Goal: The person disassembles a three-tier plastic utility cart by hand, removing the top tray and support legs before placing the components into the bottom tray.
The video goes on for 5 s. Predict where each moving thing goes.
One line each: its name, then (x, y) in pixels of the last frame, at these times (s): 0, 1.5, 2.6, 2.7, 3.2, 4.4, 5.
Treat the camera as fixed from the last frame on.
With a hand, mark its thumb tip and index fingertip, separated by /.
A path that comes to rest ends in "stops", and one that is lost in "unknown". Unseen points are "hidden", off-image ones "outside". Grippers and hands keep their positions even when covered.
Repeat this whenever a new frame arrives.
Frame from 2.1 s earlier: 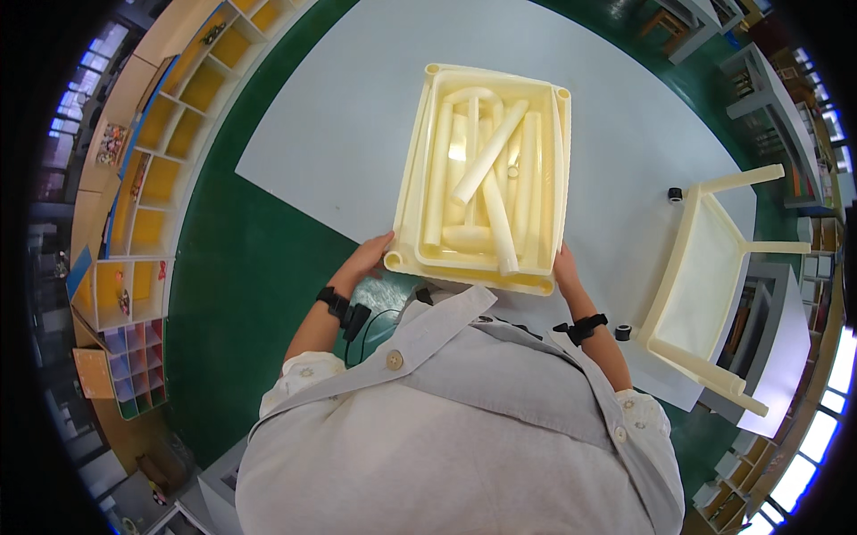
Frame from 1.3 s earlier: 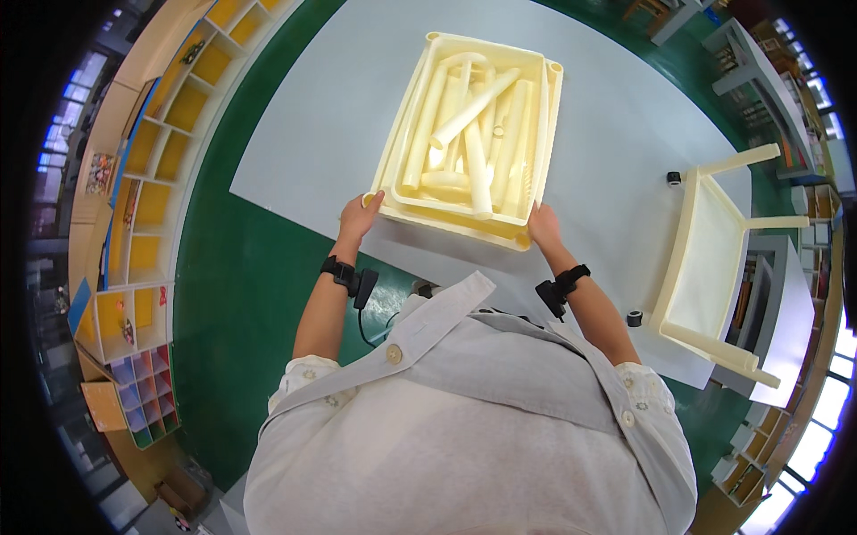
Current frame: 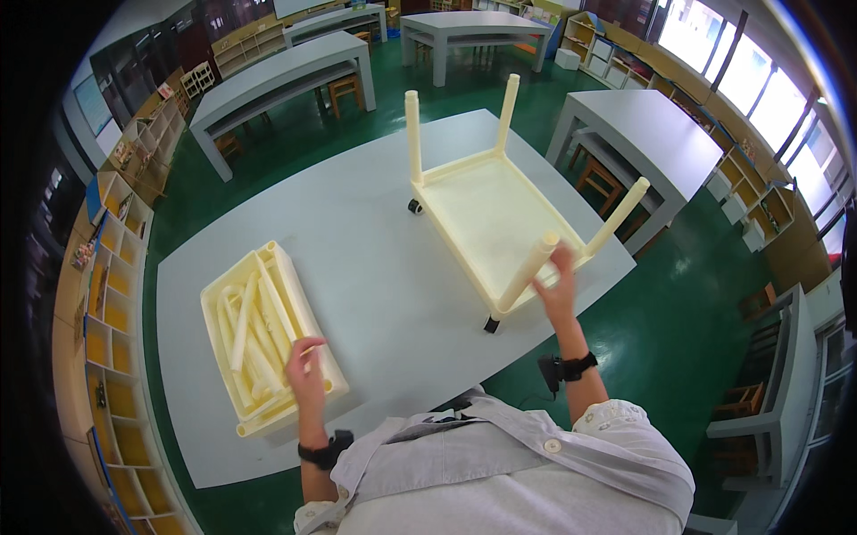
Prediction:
cream cart base tray: (499, 225) (390, 291) (374, 291) (374, 291) (374, 291) (366, 279) (426, 271)
cream tube leg: (528, 274) (317, 386) (310, 388) (306, 381) (307, 386) (255, 358) hidden
cream tube leg: (414, 136) (292, 195) (281, 226) (281, 226) (281, 226) (267, 187) (293, 215)
cream tube leg: (508, 114) (414, 145) (384, 153) (384, 153) (384, 153) (376, 145) (380, 139)
cream tube leg: (616, 218) (524, 309) (502, 297) (502, 297) (502, 297) (480, 283) (555, 214)
black and white caster wheel: (491, 324) (373, 396) (364, 395) (364, 395) (364, 395) (353, 383) (459, 363)
black and white caster wheel: (415, 206) hidden hidden hidden hidden hidden (335, 267)
left hand: (329, 348)/(328, 335) (343, 378)/(332, 390) (334, 374)/(323, 389) (326, 358)/(320, 379) (318, 363)/(317, 382) (275, 380)/(257, 361) (301, 343)/(286, 331)
right hand: (518, 280)/(530, 257) (438, 377)/(404, 339) (434, 370)/(399, 334) (431, 369)/(396, 333) (431, 367)/(395, 332) (418, 355)/(388, 319) (477, 305)/(473, 299)

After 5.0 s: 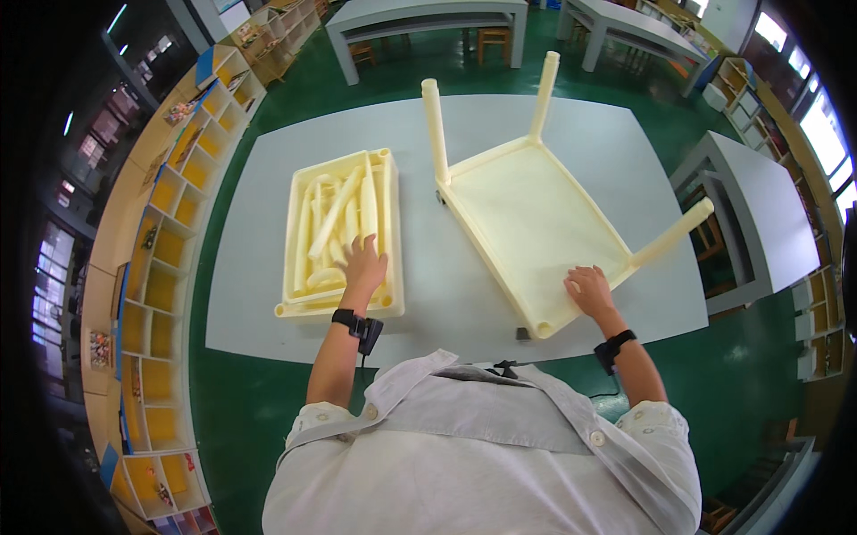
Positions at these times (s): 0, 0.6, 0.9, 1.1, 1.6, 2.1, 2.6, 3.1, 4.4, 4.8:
cream cart base tray: (536, 234) (566, 227) (549, 247) (539, 251) (516, 252) (516, 252) (516, 252) (516, 252) (575, 234) (556, 226)
cream tube leg: (435, 131) (464, 184) (448, 261) (433, 284) (411, 290) (406, 303) (400, 296) (372, 295) (350, 222) hidden
cream tube leg: (544, 96) (526, 104) (466, 129) (447, 136) (408, 138) (408, 138) (408, 138) (408, 138) (493, 140) (467, 197)
cream tube leg: (671, 234) (687, 184) (653, 165) (644, 158) (617, 140) (617, 140) (617, 140) (617, 140) (640, 127) (575, 99)
black and white caster wheel: (524, 333) (584, 326) (611, 323) (613, 323) (604, 315) (604, 315) hidden hidden hidden hidden
black and white caster wheel: (441, 198) (467, 250) hidden hidden hidden hidden hidden hidden (516, 318) (531, 320)
black and white caster wheel: hidden hidden hidden hidden hidden hidden hidden hidden (481, 214) (459, 255)
left hand: (382, 254)/(371, 238) (451, 214)/(429, 177) (466, 227)/(461, 237) (446, 264)/(438, 285) (420, 257)/(413, 284) (414, 285)/(408, 303) (395, 273)/(385, 297) (364, 278)/(357, 297) (388, 276)/(366, 247) (457, 224)/(431, 186)
right hand: (559, 288)/(558, 281) (566, 299)/(574, 282) (547, 310)/(550, 291) (521, 323)/(515, 290) (503, 325)/(491, 294) (500, 331)/(487, 300) (494, 331)/(481, 299) unknown

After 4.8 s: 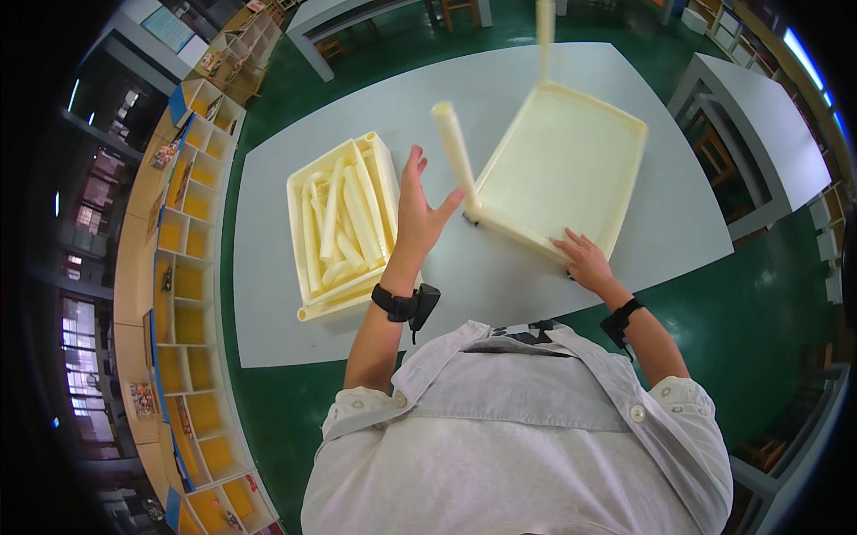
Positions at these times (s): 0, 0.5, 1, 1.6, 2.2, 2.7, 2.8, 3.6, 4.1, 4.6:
cream cart base tray: (560, 171) (534, 180) (534, 181) (534, 181) (551, 187) (601, 176) (600, 176) (528, 212) stops
cream tube leg: (457, 156) (459, 234) (456, 234) (342, 177) (345, 214) hidden hidden hidden hidden hidden
cream tube leg: (545, 37) (452, 76) (460, 78) (460, 78) (438, 78) (509, 129) (510, 140) (424, 271) (406, 272) (400, 278)
black and white caster wheel: (555, 270) (576, 269) (598, 267) (598, 267) hidden hidden hidden hidden hidden hidden
black and white caster wheel: (471, 219) hidden hidden hidden (520, 288) (650, 275) (654, 271) hidden hidden hidden
left hand: (459, 188)/(425, 156) (471, 205)/(463, 224) (465, 221)/(452, 233) (342, 160)/(341, 172) (359, 261)/(364, 236) (422, 225)/(437, 203) (436, 222)/(451, 202) (440, 263)/(428, 277) (409, 267)/(403, 276) (395, 263)/(390, 278)
right hand: (569, 261)/(557, 241) (519, 277)/(505, 247) (513, 278)/(498, 248) (511, 273)/(498, 243) (576, 270)/(564, 262) (578, 237)/(580, 208) (584, 238)/(582, 213) (530, 283)/(514, 247) (514, 292)/(499, 253) unknown

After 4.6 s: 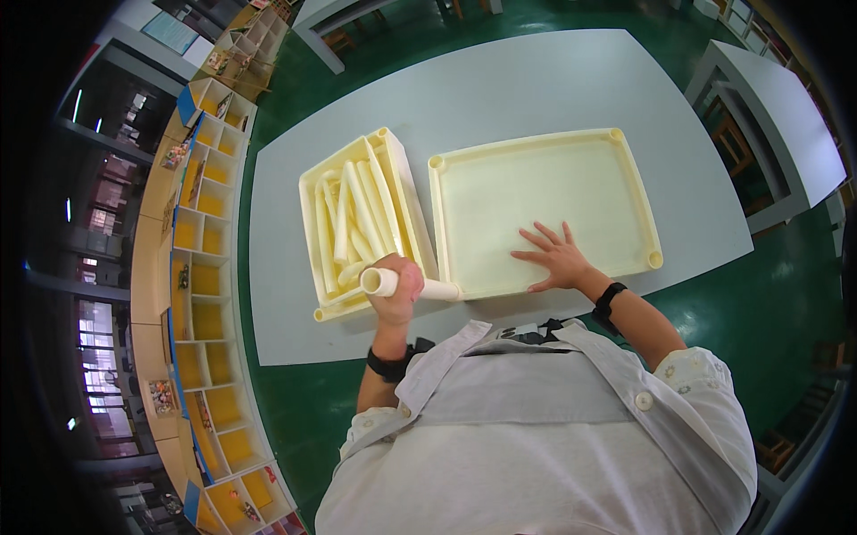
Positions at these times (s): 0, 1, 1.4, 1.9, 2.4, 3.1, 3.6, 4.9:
cream cart base tray: (542, 213) (542, 213) (535, 210) (537, 212) (537, 211) (563, 177) (560, 237) (544, 226)
cream tube leg: (410, 286) (345, 210) (370, 192) (362, 193) (360, 198) (362, 205) stops
black and white caster wheel: hidden hidden hidden hidden hidden (403, 141) (413, 218) (467, 307)
black and white caster wheel: hidden hidden hidden hidden hidden (678, 99) (694, 192) (655, 252)
black and white caster wheel: hidden hidden hidden hidden hidden hidden (627, 166) (606, 127)
black and white caster wheel: hidden hidden hidden hidden hidden hidden (461, 182) (436, 173)
left hand: (405, 268)/(401, 282) (385, 242)/(388, 214) (451, 227)/(435, 205) (374, 229)/(367, 210) (386, 233)/(366, 221) (448, 209)/(437, 202) (425, 264)/(429, 254) (474, 305)/(474, 299)

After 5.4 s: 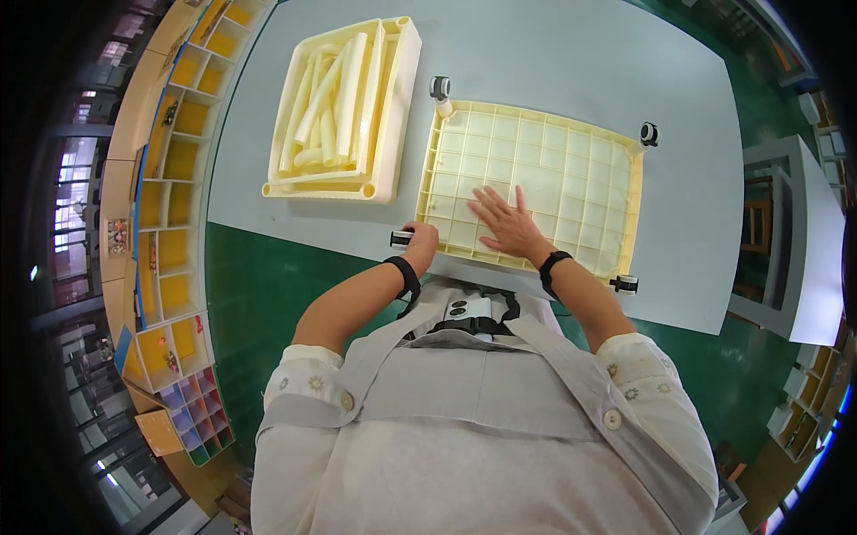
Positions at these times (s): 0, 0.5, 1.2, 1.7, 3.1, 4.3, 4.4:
black and white caster wheel: (402, 239) hidden hidden (296, 155) (308, 162) stops
black and white caster wheel: (625, 284) (625, 284) (625, 284) (625, 284) (625, 284) (630, 303) (630, 303)
black and white caster wheel: (439, 87) (439, 87) (439, 87) (439, 87) (304, 105) (330, 124) (330, 124)
left hand: (412, 243)/(411, 236) (416, 248)/(414, 243) (367, 190)/(362, 180) (352, 130)/(363, 111) (324, 79)/(307, 73) (498, 233)/(506, 204) (498, 233)/(506, 205)
right hand: (483, 235)/(470, 206) (480, 235)/(461, 215) (484, 232)/(464, 214) (483, 235)/(465, 219) (473, 207)/(465, 181) (612, 290)/(621, 305) (612, 293)/(620, 305)

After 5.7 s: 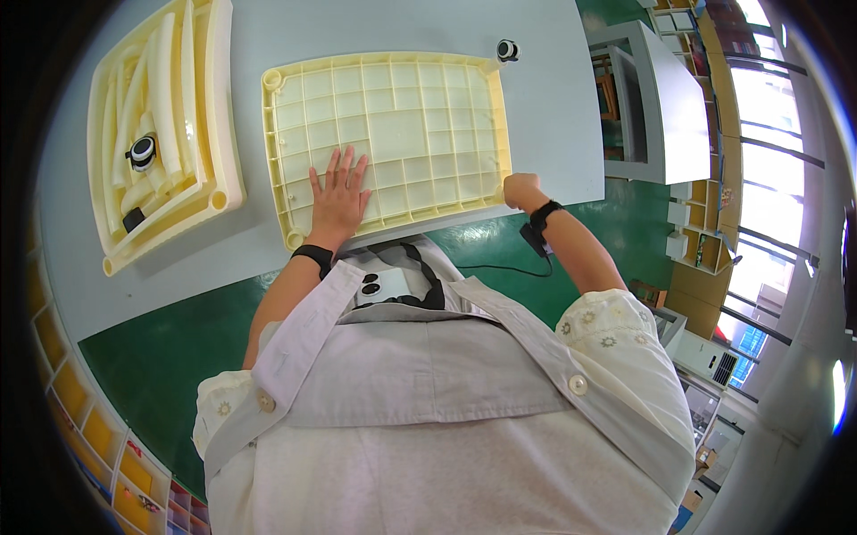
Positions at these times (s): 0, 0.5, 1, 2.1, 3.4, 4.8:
black and white caster wheel: hidden (458, 161) (115, 183) hidden hidden hidden
black and white caster wheel: (506, 51) (506, 51) (506, 51) (504, 73) (521, 57) (110, 162)
left hand: (366, 191)/(366, 157) (382, 199)/(367, 147) (134, 159)/(117, 158) (333, 191)/(322, 154) (334, 189)/(323, 151) (266, 186)/(260, 175)
right hand: (517, 205)/(515, 204) (454, 169)/(453, 155) (440, 135)/(426, 112) (486, 71)/(498, 74) (496, 76)/(494, 68) (487, 183)/(499, 180)

